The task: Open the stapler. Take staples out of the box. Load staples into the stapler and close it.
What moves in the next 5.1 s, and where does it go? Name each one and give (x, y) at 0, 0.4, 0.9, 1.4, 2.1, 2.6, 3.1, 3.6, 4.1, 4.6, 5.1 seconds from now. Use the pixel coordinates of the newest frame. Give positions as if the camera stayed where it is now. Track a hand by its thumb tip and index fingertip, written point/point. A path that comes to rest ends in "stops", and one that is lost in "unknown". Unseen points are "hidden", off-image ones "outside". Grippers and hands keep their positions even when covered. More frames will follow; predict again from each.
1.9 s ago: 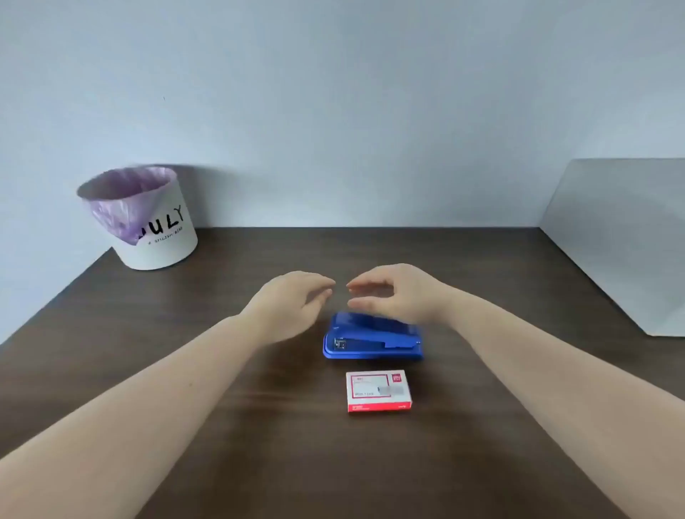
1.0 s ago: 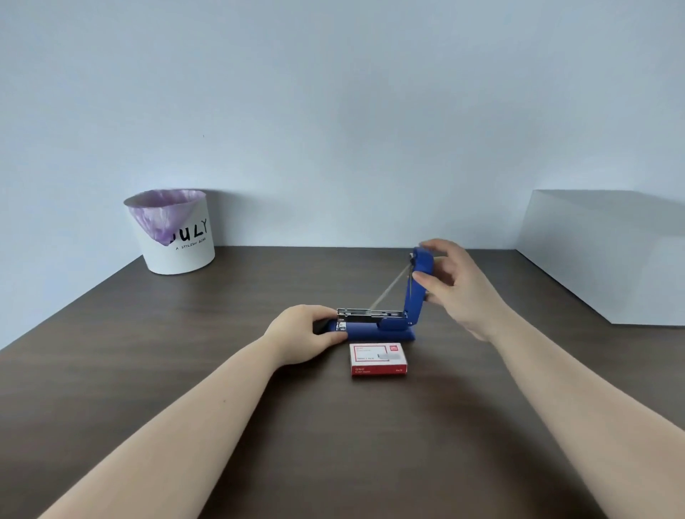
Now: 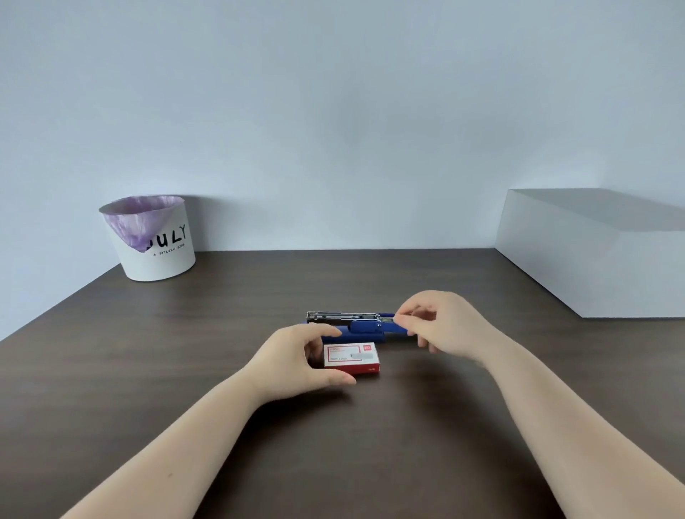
blue stapler: (353, 326) (353, 326) (353, 326) (353, 326) (353, 326) (353, 326) (353, 326) (353, 326) (335, 328) stops
red and white staple box: (351, 357) (347, 347) (338, 339) (339, 347) (339, 356) stops
small silver strip of staples: hidden hidden hidden hidden (393, 319) (384, 337) (381, 330) (362, 292) (339, 312) stops
left hand: (352, 379)/(345, 335) (340, 363)/(336, 334) (331, 351)/(327, 321) (333, 358)/(331, 328) (333, 369)/(328, 341) (334, 371)/(328, 344) (336, 373)/(331, 344) (284, 310)/(298, 303) (301, 329)/(312, 313) stops
right hand: (398, 316)/(397, 320) (369, 350)/(366, 335) (377, 364)/(372, 336) (381, 357)/(376, 358) (395, 323)/(398, 324) (389, 342)/(389, 342) (389, 341)/(384, 335) (361, 293)/(364, 296) (341, 308)/(341, 310) stops

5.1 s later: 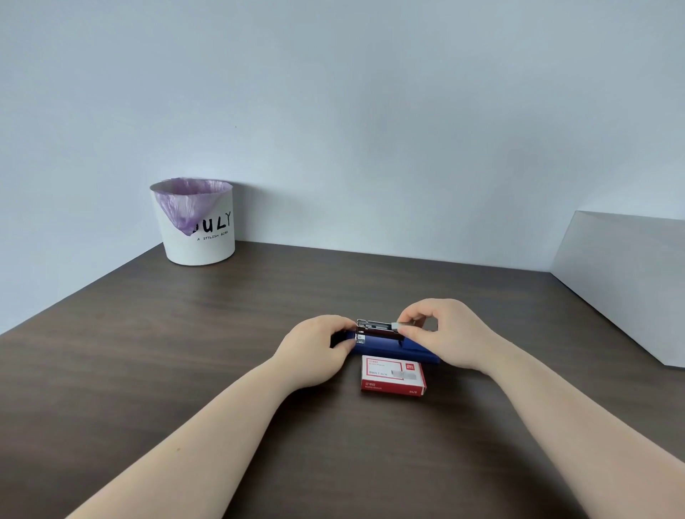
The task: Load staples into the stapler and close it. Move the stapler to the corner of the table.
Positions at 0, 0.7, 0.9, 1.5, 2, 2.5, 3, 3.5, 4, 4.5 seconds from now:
blue stapler: (387, 342) (387, 343) (391, 342) (383, 341) (402, 343) (408, 345) (392, 337) (398, 339) (485, 333) (583, 305)
left hand: (352, 337)/(362, 322) (353, 336)/(362, 322) (353, 336)/(361, 322) (352, 338)/(362, 324) (353, 337)/(361, 324) (354, 337)/(359, 327) (355, 339)/(357, 326) (350, 323)/(350, 303) (435, 282)/(426, 294) (530, 311)/(523, 317)
right hand: (398, 325)/(396, 326) (398, 328)/(391, 312) (422, 324)/(412, 331) (402, 330)/(379, 330) (443, 355)/(445, 341) (447, 322)/(449, 285) (389, 333)/(381, 317) (428, 343)/(421, 327) (508, 342)/(506, 336) (594, 316)/(600, 320)

